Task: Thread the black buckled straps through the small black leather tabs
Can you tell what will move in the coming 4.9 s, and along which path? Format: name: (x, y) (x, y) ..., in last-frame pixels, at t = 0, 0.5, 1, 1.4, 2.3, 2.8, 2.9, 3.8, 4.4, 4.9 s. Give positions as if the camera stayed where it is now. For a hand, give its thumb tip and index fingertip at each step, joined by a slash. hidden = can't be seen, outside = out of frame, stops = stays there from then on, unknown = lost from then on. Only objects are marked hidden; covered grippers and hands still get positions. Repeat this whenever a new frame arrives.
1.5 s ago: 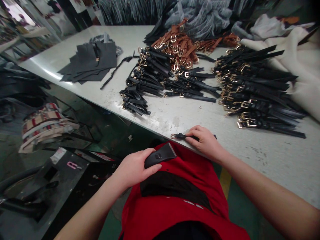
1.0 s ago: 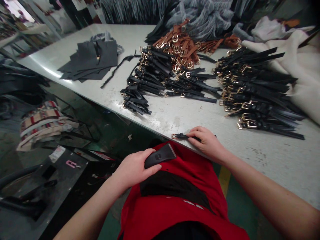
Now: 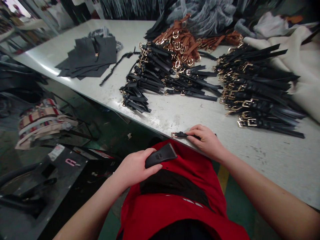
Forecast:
black electric trimmer: (160, 155) (160, 155) (159, 155) (160, 143) (192, 118) (186, 118) (193, 119) (184, 124) (186, 126) (156, 134)
black strap with gold buckle: (190, 136) (190, 136) (191, 136) (188, 128) (195, 127) (192, 128) (195, 128) (191, 128) (192, 129) (191, 131)
left hand: (160, 166)/(157, 154) (160, 166)/(157, 154) (159, 165)/(156, 154) (160, 152)/(154, 144) (197, 122)/(183, 115) (198, 122)/(181, 114) (198, 122)/(183, 115) (195, 129)/(181, 121) (192, 132)/(178, 125) (157, 145)/(150, 136)
right hand: (188, 137)/(185, 136) (188, 137)/(184, 136) (189, 138)/(185, 135) (189, 124)/(187, 125) (197, 123)/(194, 126) (197, 123)/(194, 126) (196, 123)/(194, 126) (195, 124)/(194, 127) (195, 124)/(193, 127) (190, 132)/(191, 130)

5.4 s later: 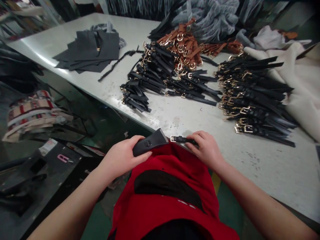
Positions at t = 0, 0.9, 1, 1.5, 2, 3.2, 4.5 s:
black electric trimmer: (150, 143) (150, 145) (150, 146) (151, 147) (151, 149) (152, 151) (154, 151)
left hand: (149, 152)/(145, 141) (150, 155)/(146, 144) (150, 155)/(146, 144) (151, 157)/(147, 146) (151, 158)/(148, 147) (152, 160)/(148, 149) (153, 162)/(150, 148)

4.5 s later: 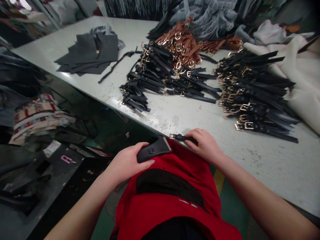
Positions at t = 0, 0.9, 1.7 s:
black electric trimmer: (154, 150) (167, 150) (163, 166)
black strap with gold buckle: (188, 139) (161, 128) (154, 139)
left hand: (153, 161)/(150, 147) (154, 166)/(166, 145) (149, 179)/(162, 157)
right hand: (187, 141)/(184, 139) (162, 132)/(163, 134) (160, 138)/(159, 140)

